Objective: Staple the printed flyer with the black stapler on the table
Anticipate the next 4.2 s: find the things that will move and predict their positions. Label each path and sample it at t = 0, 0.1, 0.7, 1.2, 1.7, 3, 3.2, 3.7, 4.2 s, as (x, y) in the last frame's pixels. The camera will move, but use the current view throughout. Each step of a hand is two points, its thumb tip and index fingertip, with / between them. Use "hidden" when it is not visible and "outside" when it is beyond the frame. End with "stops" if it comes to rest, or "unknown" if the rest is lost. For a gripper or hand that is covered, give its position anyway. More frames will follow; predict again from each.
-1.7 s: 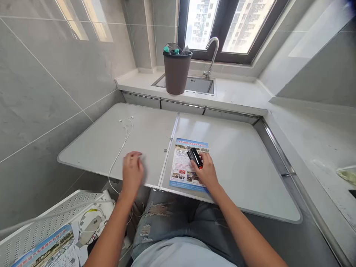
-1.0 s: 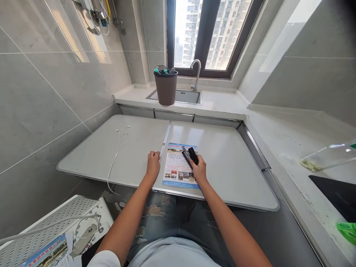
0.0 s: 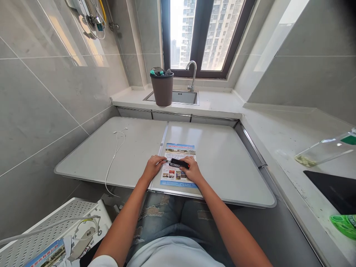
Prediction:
black stapler: (179, 163) (179, 164) (179, 164) (180, 163) (183, 159) (185, 160) (184, 160) (184, 159) (183, 156)
left hand: (165, 161)/(167, 159) (166, 162)/(168, 160) (168, 164)/(169, 161) (167, 165)/(169, 164) (176, 160)/(174, 155) (174, 164)/(176, 160) (174, 163)/(176, 159) (174, 158)/(174, 156) (171, 153)/(174, 153)
right hand: (181, 167)/(178, 161) (181, 167)/(178, 162) (180, 168)/(178, 161) (184, 166)/(181, 159) (185, 162)/(183, 155) (192, 159)/(187, 156) (193, 159)/(189, 156) (186, 163)/(184, 155) (187, 160)/(180, 158)

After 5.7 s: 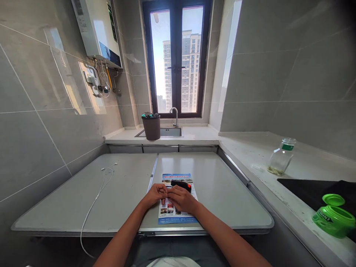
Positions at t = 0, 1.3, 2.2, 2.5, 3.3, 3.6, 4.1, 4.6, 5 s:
left hand: (169, 195)/(166, 194) (161, 180)/(162, 184) (161, 180)/(160, 181) (160, 180)/(162, 186) (162, 181)/(164, 178) (165, 185)/(166, 182) (169, 190)/(170, 189) stops
right hand: (170, 199)/(164, 197) (195, 174)/(198, 178) (183, 181)/(182, 179) (180, 190)/(177, 181) (181, 189)/(180, 181) (180, 192)/(178, 184) (180, 193)/(177, 185) (181, 191)/(179, 183) (184, 190)/(182, 182)

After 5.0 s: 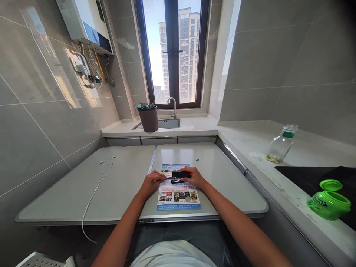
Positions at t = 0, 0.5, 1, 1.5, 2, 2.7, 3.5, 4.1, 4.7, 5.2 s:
black stapler: (180, 176) (175, 184) (192, 161) (194, 164) (189, 170) (186, 174) (186, 174) (191, 173) (162, 175) (200, 178)
blue and white printed flyer: (178, 187) (178, 187) (178, 187) (172, 186) (168, 182) (167, 183) (168, 183) (170, 182) (167, 184) (203, 187)
left hand: (164, 180)/(166, 179) (171, 190)/(167, 182) (167, 179)/(166, 170) (162, 177)/(164, 173) (156, 175)/(158, 173) (155, 175)/(159, 173) (156, 176)/(159, 173) (157, 176)/(160, 173) (150, 173)/(153, 171) (152, 173)/(153, 171)
right hand: (181, 180)/(179, 172) (176, 190)/(172, 182) (193, 163)/(192, 159) (198, 167)/(195, 161) (191, 173)/(185, 166) (187, 174)/(180, 170) (187, 175)/(180, 171) (197, 176)/(186, 168) (168, 178)/(160, 168) (202, 181)/(194, 170)

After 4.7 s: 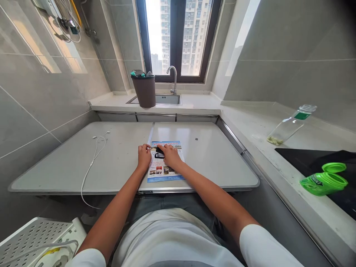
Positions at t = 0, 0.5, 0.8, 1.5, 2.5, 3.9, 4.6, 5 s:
black stapler: (160, 153) (198, 156) (203, 155) (181, 156) (181, 156) (177, 156) stops
blue and white printed flyer: (166, 161) (201, 165) (205, 165) (182, 166) stops
left hand: (147, 151)/(151, 148) (149, 151)/(151, 149) (149, 150)/(151, 149) (148, 149)/(149, 148) (151, 148)/(152, 148) (167, 162)/(169, 159) (167, 161)/(168, 159) (164, 154)/(166, 153)
right hand: (166, 156)/(158, 146) (200, 159)/(193, 148) (201, 153)/(197, 147) (175, 146)/(174, 140) (178, 142)/(176, 141) (186, 148)/(186, 156) (179, 156)/(180, 150) (181, 160)/(177, 156)

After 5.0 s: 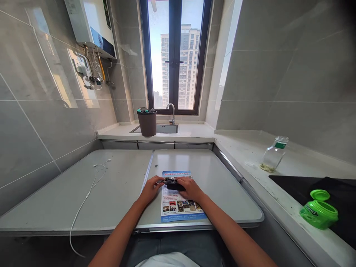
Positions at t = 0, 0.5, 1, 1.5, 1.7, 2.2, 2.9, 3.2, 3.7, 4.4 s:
small strip of staples: (156, 165) (156, 165) (156, 165) (156, 165) (156, 165) (156, 165) (156, 165) (156, 165) (158, 170) (160, 177)
left hand: (163, 183)/(165, 181) (164, 184)/(165, 182) (160, 180)/(161, 175) (162, 185)/(160, 175) (161, 186)/(158, 176) (155, 174)/(154, 178) (156, 174)/(156, 179) (156, 172)/(156, 174) (157, 171)/(160, 172) (160, 176)/(162, 176)
right hand: (181, 190)/(176, 185) (180, 183)/(173, 182) (177, 187)/(178, 182) (170, 191)/(167, 185) (162, 189)/(159, 188) (196, 163)/(195, 164) (195, 175)/(194, 176) (192, 176)/(191, 177) (188, 177)/(186, 178) (185, 172)/(185, 175)

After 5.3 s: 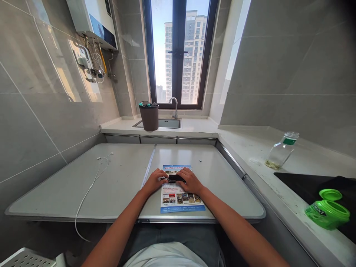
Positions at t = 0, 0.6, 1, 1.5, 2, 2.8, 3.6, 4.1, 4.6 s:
black stapler: (176, 179) (176, 179) (177, 179) (177, 179) (178, 179) (180, 181) (190, 165) (197, 165) (196, 165)
blue and white printed flyer: (180, 188) (180, 188) (180, 188) (180, 188) (180, 188) (180, 188) (180, 188) (177, 186) (174, 185)
left hand: (168, 181)/(169, 178) (168, 181)/(168, 179) (169, 181)/(169, 181) (169, 181)/(169, 179) (169, 181)/(169, 180) (170, 185)/(168, 179) (167, 177)/(167, 173) (164, 177)/(167, 172) (161, 175)/(166, 171)
right hand: (177, 182)/(176, 176) (177, 182)/(175, 177) (177, 182)/(176, 176) (178, 182)/(176, 176) (178, 182)/(176, 177) (180, 184)/(177, 178) (192, 167)/(189, 162) (201, 166)/(198, 161) (198, 166)/(196, 162)

